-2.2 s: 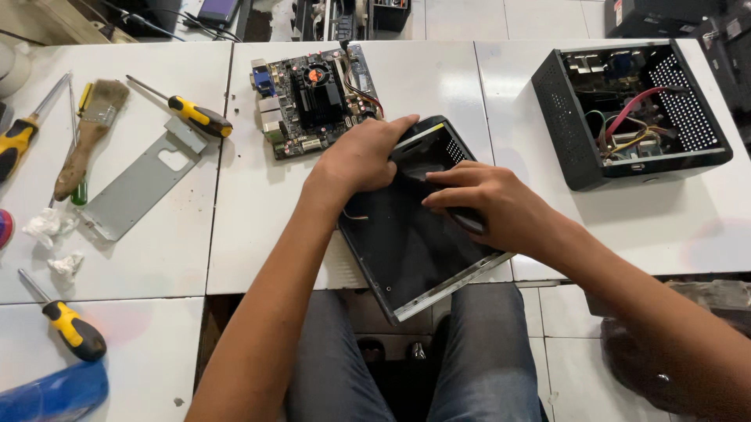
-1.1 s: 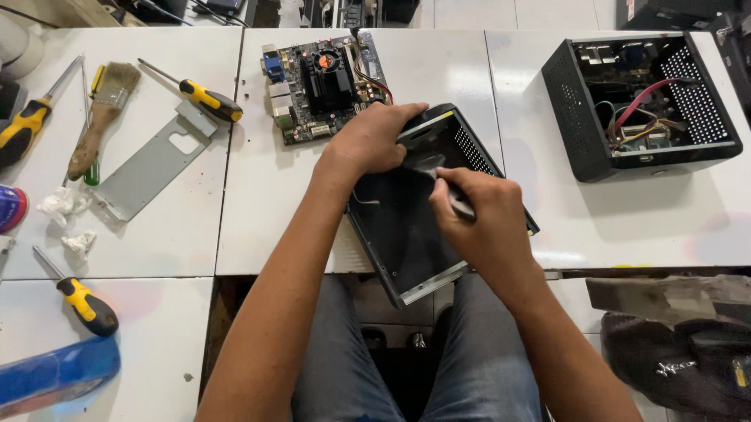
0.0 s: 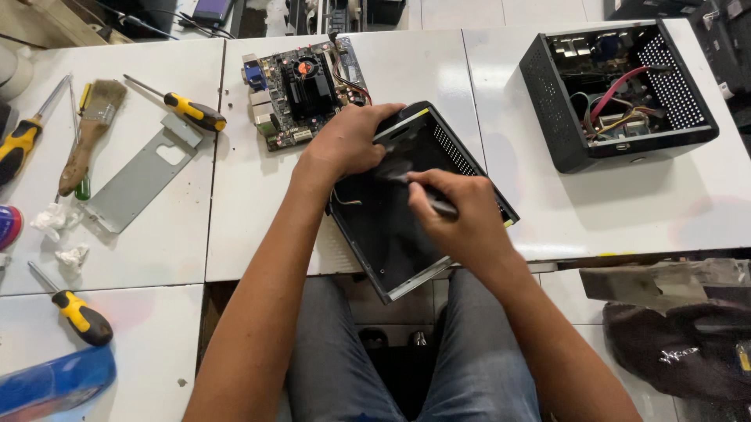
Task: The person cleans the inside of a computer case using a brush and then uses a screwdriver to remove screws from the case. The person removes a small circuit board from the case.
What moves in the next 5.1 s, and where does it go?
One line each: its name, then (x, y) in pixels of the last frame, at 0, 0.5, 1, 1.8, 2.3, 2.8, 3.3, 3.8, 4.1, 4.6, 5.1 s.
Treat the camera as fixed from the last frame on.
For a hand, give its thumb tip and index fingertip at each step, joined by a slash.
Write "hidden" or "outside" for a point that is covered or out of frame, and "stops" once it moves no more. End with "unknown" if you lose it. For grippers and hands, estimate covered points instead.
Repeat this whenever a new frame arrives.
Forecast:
dark-handled paintbrush: (415, 185) (407, 193) (429, 179) (433, 175) (428, 179) (429, 176) (421, 186) (439, 168) (438, 168) (386, 212) (386, 208)
right hand: (413, 189)/(404, 185) (405, 197)/(397, 188) (421, 186)/(418, 173) (433, 177)/(424, 172) (423, 184)/(418, 178) (424, 181)/(420, 173) (428, 191)/(414, 186) (441, 173)/(427, 167) (442, 178)/(429, 169) (380, 217)/(366, 210) (380, 212)/(369, 205)

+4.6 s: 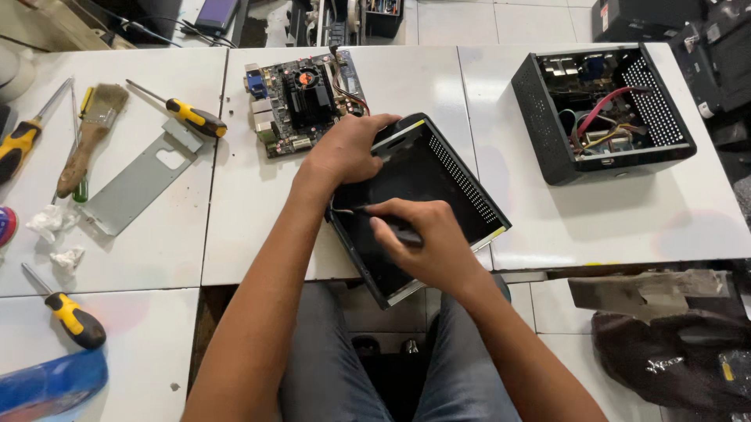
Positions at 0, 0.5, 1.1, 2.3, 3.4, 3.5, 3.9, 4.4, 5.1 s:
empty black computer case: (417, 209) (416, 210) (417, 209) (414, 210) (384, 222) (390, 219) stops
dark-handled paintbrush: (383, 220) (385, 219) (377, 219) (388, 217) (371, 184) (345, 196) (349, 199) (307, 233) (462, 119)
left hand: (379, 158)/(397, 119) (380, 158)/(398, 121) (378, 157)/(397, 121) (382, 158)/(397, 121) (349, 169)/(370, 131) (351, 169)/(370, 129) (351, 164)/(369, 128) (351, 166)/(368, 127) (351, 164)/(372, 132)
right hand: (377, 224)/(363, 217) (377, 220)/(367, 213) (365, 217)/(355, 214) (373, 212)/(366, 207) (393, 194)/(386, 189) (368, 205)/(362, 198) (373, 207)/(368, 199) (332, 232)/(324, 222) (487, 132)/(499, 124)

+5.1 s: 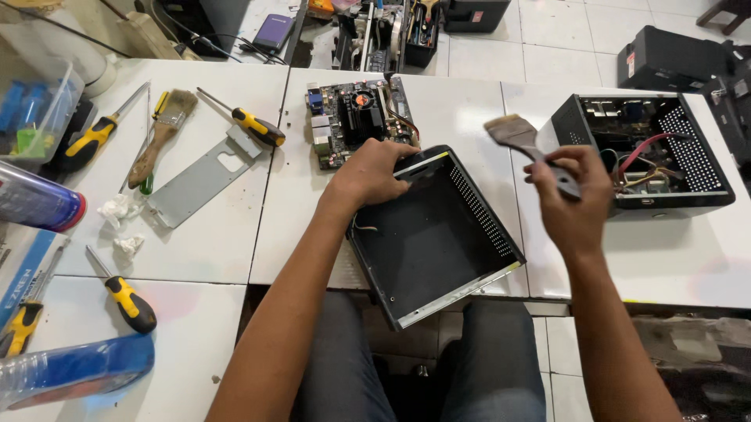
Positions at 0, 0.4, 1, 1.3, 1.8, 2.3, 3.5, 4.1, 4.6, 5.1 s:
empty black computer case: (434, 236) (434, 235) (436, 235) (449, 202) (432, 206) (449, 213) (417, 236) stops
dark-handled paintbrush: (530, 150) (489, 162) (481, 159) stops
left hand: (400, 182)/(420, 154) (404, 183)/(416, 150) (402, 183)/(413, 154) (410, 136)/(443, 99) (403, 210)/(384, 186) (398, 195)/(380, 168) (359, 168)/(362, 174) (336, 168)/(347, 168) (345, 188)/(357, 163) (371, 192)/(375, 177)
right hand: (537, 163)/(549, 157) (489, 205)/(493, 177) (463, 199)/(477, 159) (497, 197)/(487, 165) (473, 233)/(482, 194) (500, 196)/(506, 169) (463, 207)/(459, 185) stops

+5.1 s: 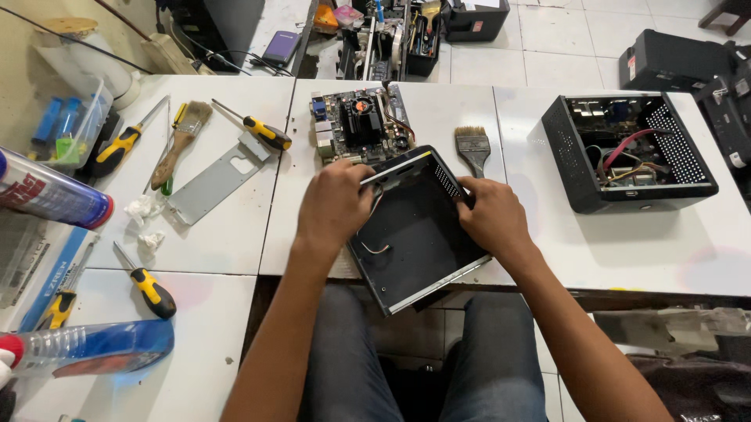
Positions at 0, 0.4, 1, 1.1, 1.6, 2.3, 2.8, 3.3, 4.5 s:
yellow and black screwdriver: (257, 127) (257, 127) (257, 127) (252, 123) (260, 117) (422, 221) (402, 242) stops
left hand: (370, 190)/(374, 176) (392, 189)/(396, 173) (354, 200)/(361, 194) (352, 198)/(360, 191) (350, 207)/(358, 196) (361, 167)/(360, 173) (373, 156)/(378, 170) (373, 155)/(364, 184) (374, 155)/(366, 185)
right hand: (460, 201)/(454, 182) (455, 195)/(458, 170) (274, 139)/(263, 114) (265, 141)/(253, 116) (274, 139)/(262, 134) (434, 242)/(431, 218) (407, 260)/(410, 238) stops

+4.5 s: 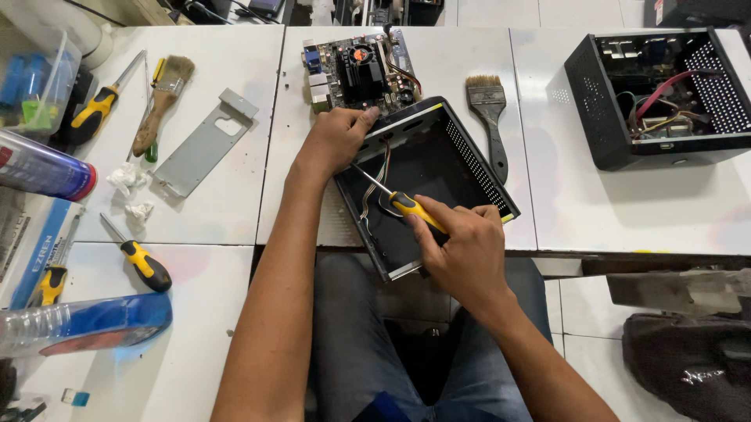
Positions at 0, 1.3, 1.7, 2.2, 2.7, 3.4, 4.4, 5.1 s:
yellow and black screwdriver: (404, 204) (390, 215) (390, 213) (386, 217) (380, 217) (399, 199) (413, 198) (417, 196)
left hand: (374, 109)/(366, 144) (374, 107)/(366, 140) (373, 105)/(363, 141) (375, 108)/(363, 145) (373, 112)/(368, 143) (371, 108)/(368, 137) (363, 113)/(364, 127) (366, 109)/(365, 122)
right hand: (408, 220)/(412, 198) (394, 229)/(406, 216) (395, 229)/(406, 215) (389, 228)/(401, 226) (377, 235)/(393, 213) (413, 211)/(413, 191) (425, 200)/(435, 186) (410, 209)/(434, 191)

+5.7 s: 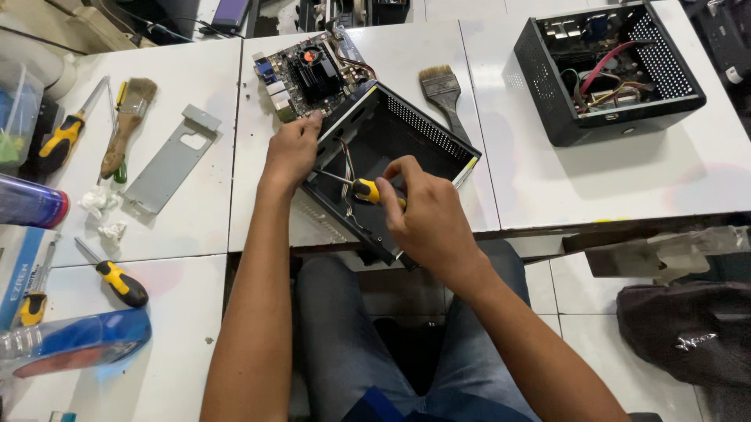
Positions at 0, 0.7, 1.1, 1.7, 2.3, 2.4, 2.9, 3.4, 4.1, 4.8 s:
right hand: (379, 182)/(385, 178) (383, 197)/(394, 162) (379, 197)/(376, 191) (367, 199)/(378, 181) (370, 195)/(382, 171) (357, 205)/(365, 178) (360, 208)/(370, 177) (368, 201)/(380, 188) (376, 206)/(377, 180) (374, 202)/(374, 183)

